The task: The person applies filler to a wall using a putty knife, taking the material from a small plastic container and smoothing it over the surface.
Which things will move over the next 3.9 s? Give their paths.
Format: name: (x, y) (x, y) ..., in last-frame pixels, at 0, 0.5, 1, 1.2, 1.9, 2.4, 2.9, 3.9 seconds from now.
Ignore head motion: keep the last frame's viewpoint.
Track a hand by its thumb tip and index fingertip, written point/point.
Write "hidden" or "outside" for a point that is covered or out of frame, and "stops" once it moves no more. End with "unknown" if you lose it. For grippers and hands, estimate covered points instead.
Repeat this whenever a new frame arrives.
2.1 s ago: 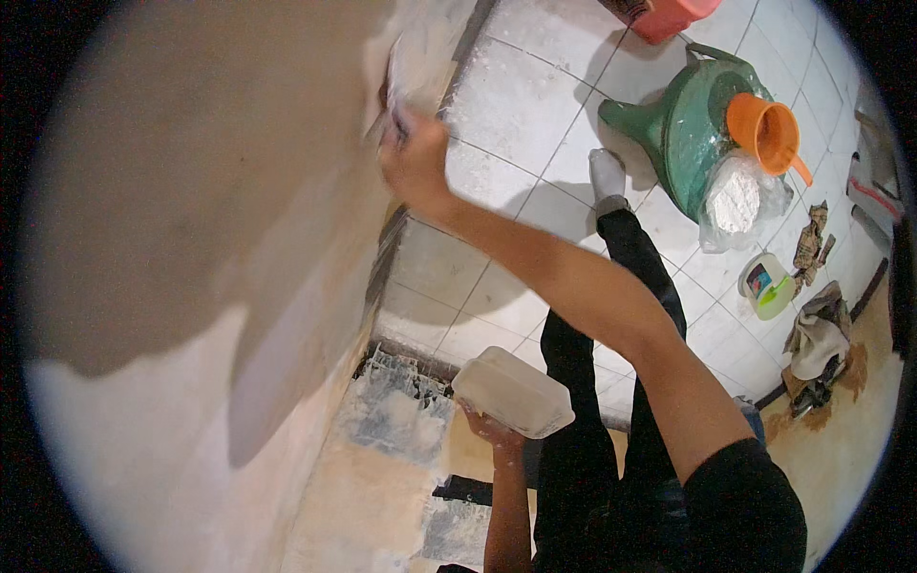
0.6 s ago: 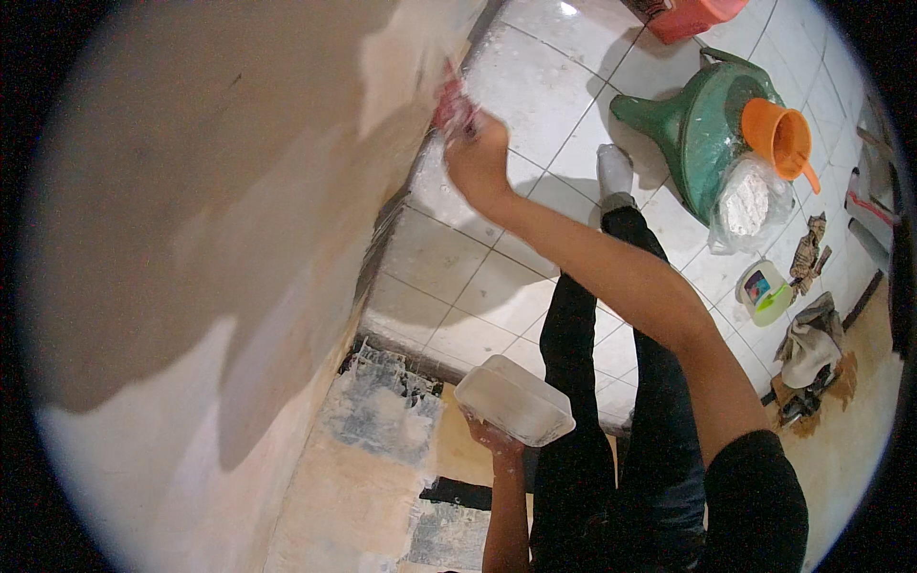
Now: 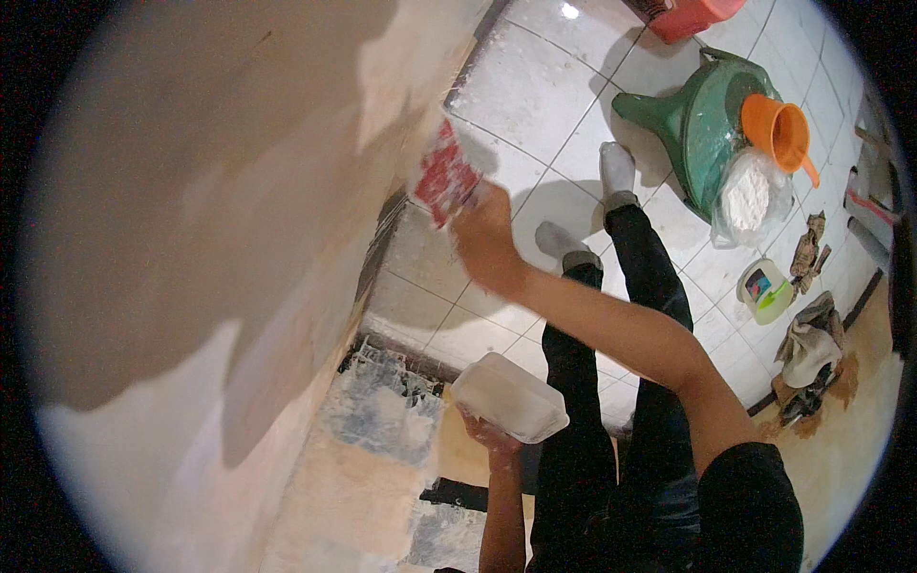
red putty knife: (446, 175) (387, 192) (395, 140) (405, 199) (411, 92) (421, 133) (452, 118) (404, 121)
clear plastic filler container: (509, 398) (518, 399) (510, 399) (517, 398) (515, 395) (514, 395) (518, 394) (519, 379)
left hand: (459, 411)/(471, 378) (466, 412)/(480, 381) (458, 413)/(471, 381) (462, 410)/(481, 374) (460, 404)/(476, 369) (463, 404)/(473, 372) (466, 402)/(477, 370) (464, 384)/(474, 357)
right hand: (443, 193)/(432, 181) (397, 213)/(392, 217) (392, 162)/(387, 165) (413, 205)/(407, 212) (409, 125)/(406, 126) (420, 151)/(414, 156) (445, 119)/(441, 138) (409, 154)/(397, 150)

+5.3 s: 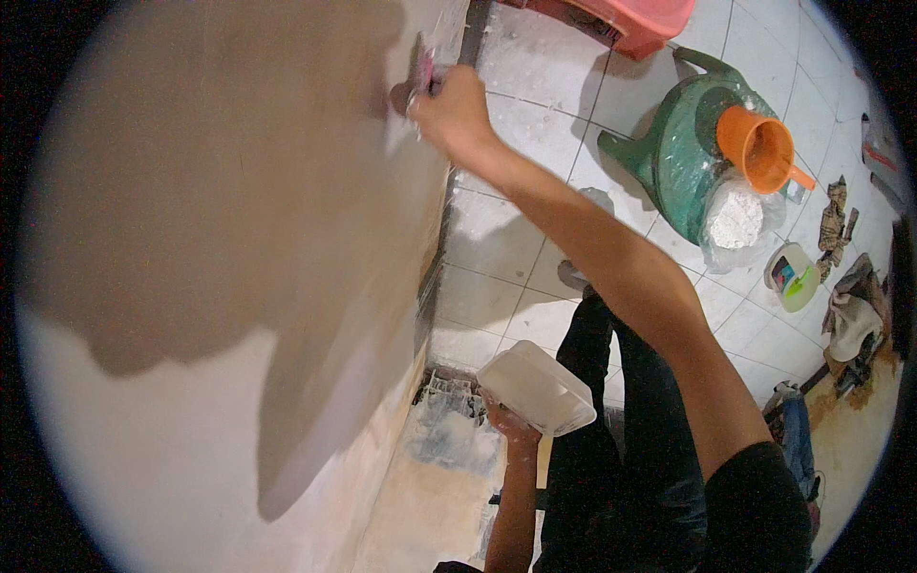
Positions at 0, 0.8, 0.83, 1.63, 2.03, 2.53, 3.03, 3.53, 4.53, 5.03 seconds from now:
red putty knife: (424, 72) (422, 80) (418, 81) (494, 12) outside (435, 4) (486, 6) (488, 30) (402, 161) (415, 171)
clear plastic filler container: (536, 388) (497, 357) (495, 357) hidden hidden hidden hidden (490, 329) (509, 373) (496, 395)
left hand: (496, 393)/(499, 366) (443, 356)/(461, 328) (438, 353)/(458, 326) unknown
right hand: (416, 98)/(423, 102) (429, 88)/(425, 83) (439, 85)/(432, 80) (497, 21)/(498, 24) (459, 16)/(466, 12) (438, 30)/(439, 22) (475, 19)/(476, 20) (472, 56)/(468, 43) (437, 177)/(432, 166) (407, 203)/(412, 201)

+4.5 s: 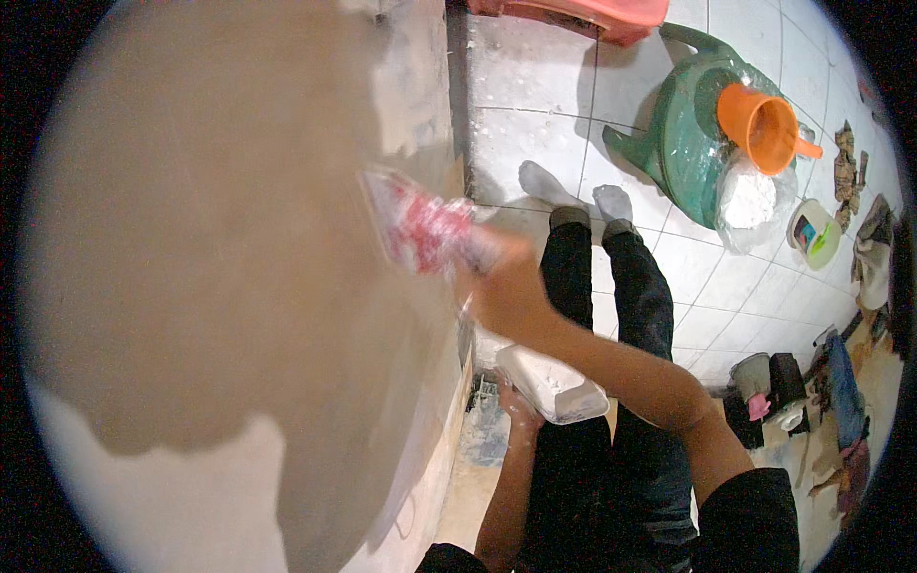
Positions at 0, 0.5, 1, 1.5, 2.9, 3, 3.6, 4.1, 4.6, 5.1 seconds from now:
red putty knife: (418, 225) (432, 216) (477, 297) (441, 238) (452, 265) (448, 286) (426, 327) (491, 255) (439, 408) (741, 467)
clear plastic filler container: (552, 384) (542, 406) (551, 449) (545, 458) (526, 456) (529, 452) (531, 452) (530, 452) (534, 459) (551, 472)
left hand: (493, 369)/(516, 351) (483, 405)/(512, 377) (497, 459)/(520, 426) (497, 467)/(513, 440) (487, 463)/(501, 439) (487, 461)/(502, 437) (493, 458)/(502, 436) (489, 457)/(507, 435) (497, 466)/(508, 441) (505, 491)/(509, 461)
right hand: (455, 236)/(448, 224) (431, 249)/(436, 245) (499, 303)/(490, 299) (443, 255)/(439, 250) (451, 280)/(451, 278) (444, 310)/(441, 308) (433, 341)/(433, 339) (484, 270)/(486, 266) (460, 417)/(449, 412) (755, 475)/(750, 467)

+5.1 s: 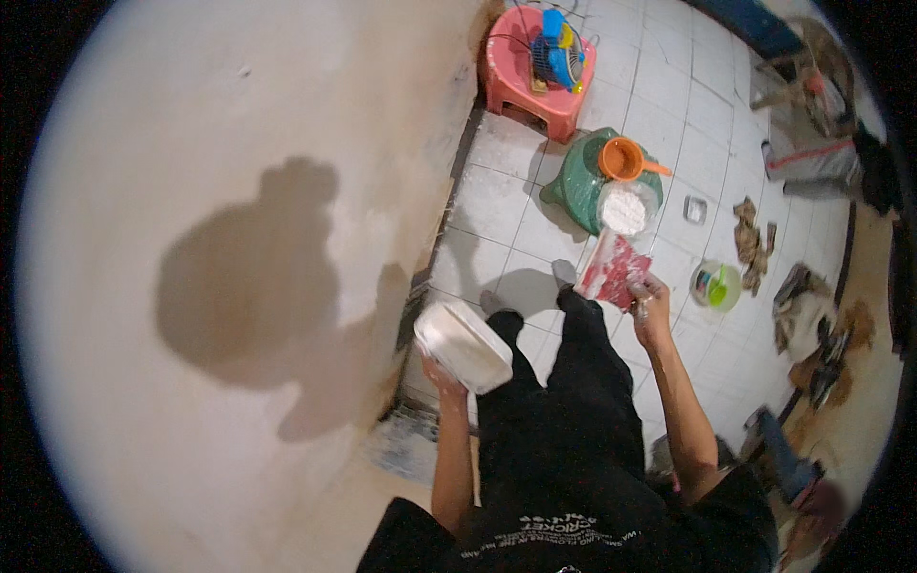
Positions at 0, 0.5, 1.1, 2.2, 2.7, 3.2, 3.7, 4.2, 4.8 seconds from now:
red putty knife: (615, 271) (595, 283) (494, 299) (499, 329) (510, 416) (500, 415) (482, 447) (476, 435) (481, 403)
clear plastic filler container: (463, 345) (503, 287) (504, 292) (496, 331) (504, 363) (493, 373) (484, 384) (501, 393) (511, 384)
left hand: (420, 350)/(431, 327) (430, 314)/(459, 256) (440, 327)/(454, 272) (440, 375)/(453, 319) (453, 406)/(459, 355) (463, 420)/(456, 371) (467, 430)/(467, 391) (465, 429)/(462, 391) (468, 421)/(464, 382)
right hand: (632, 279)/(625, 276) (630, 280)/(620, 243) (527, 276)/(500, 264) (520, 317)/(488, 303) (527, 406)/(489, 397) (541, 406)/(507, 403) (514, 437)/(487, 435) (499, 430)/(466, 421) (509, 408)/(457, 401)

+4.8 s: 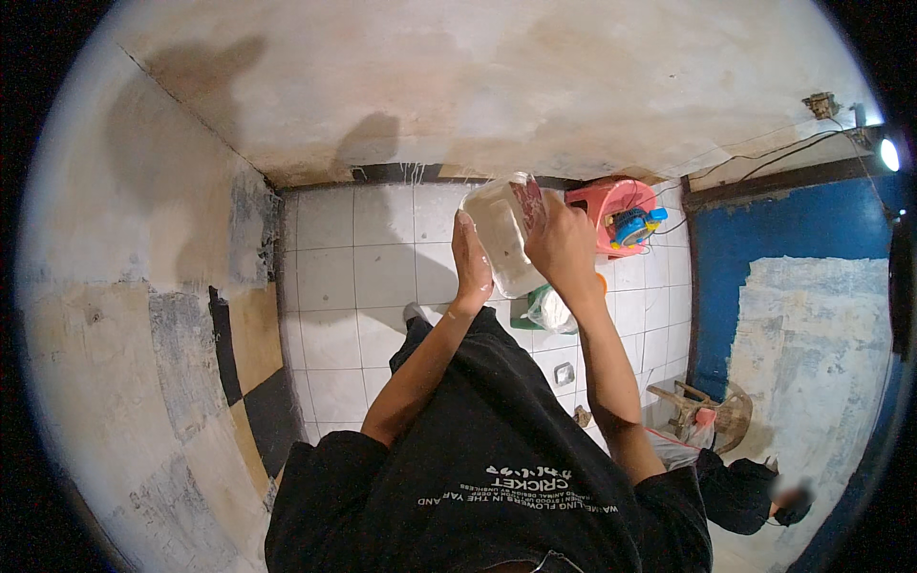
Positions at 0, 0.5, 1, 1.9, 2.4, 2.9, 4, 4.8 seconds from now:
red putty knife: (530, 205) (527, 215) (520, 230) (488, 243) (476, 249) (476, 250) (468, 248) (499, 243)
clear plastic filler container: (506, 235) (503, 230) (501, 229) (490, 237) (484, 242) (466, 250) (473, 244) (484, 244)
left hand: (463, 217)/(480, 207) (453, 213)/(477, 201) (450, 213)/(473, 198) (438, 220)/(468, 208) (428, 226)/(463, 215) (415, 233)/(450, 218) (417, 228)/(450, 213) (435, 224)/(465, 216)
right hand: (528, 225)/(529, 189) (526, 228)/(531, 206) (537, 236)/(536, 223) (496, 247)/(504, 234) (489, 255)/(493, 239) (477, 261)/(482, 239) (490, 253)/(488, 238) (510, 246)/(513, 238)

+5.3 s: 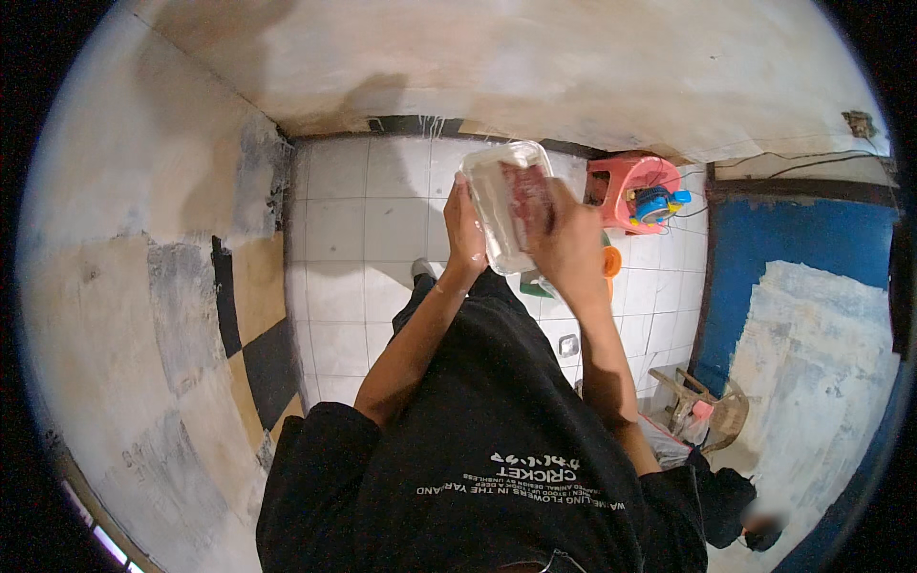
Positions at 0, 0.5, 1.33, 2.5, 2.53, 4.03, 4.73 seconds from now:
red putty knife: (526, 202) (522, 207) (539, 214) (527, 216) (524, 215) (506, 209) (513, 213)
right hand: (533, 205)/(539, 191) (538, 208)/(542, 196) (553, 215)/(554, 206) (547, 218)/(550, 209) (546, 218)/(549, 209) (520, 210)/(524, 202) (520, 216)/(527, 206)

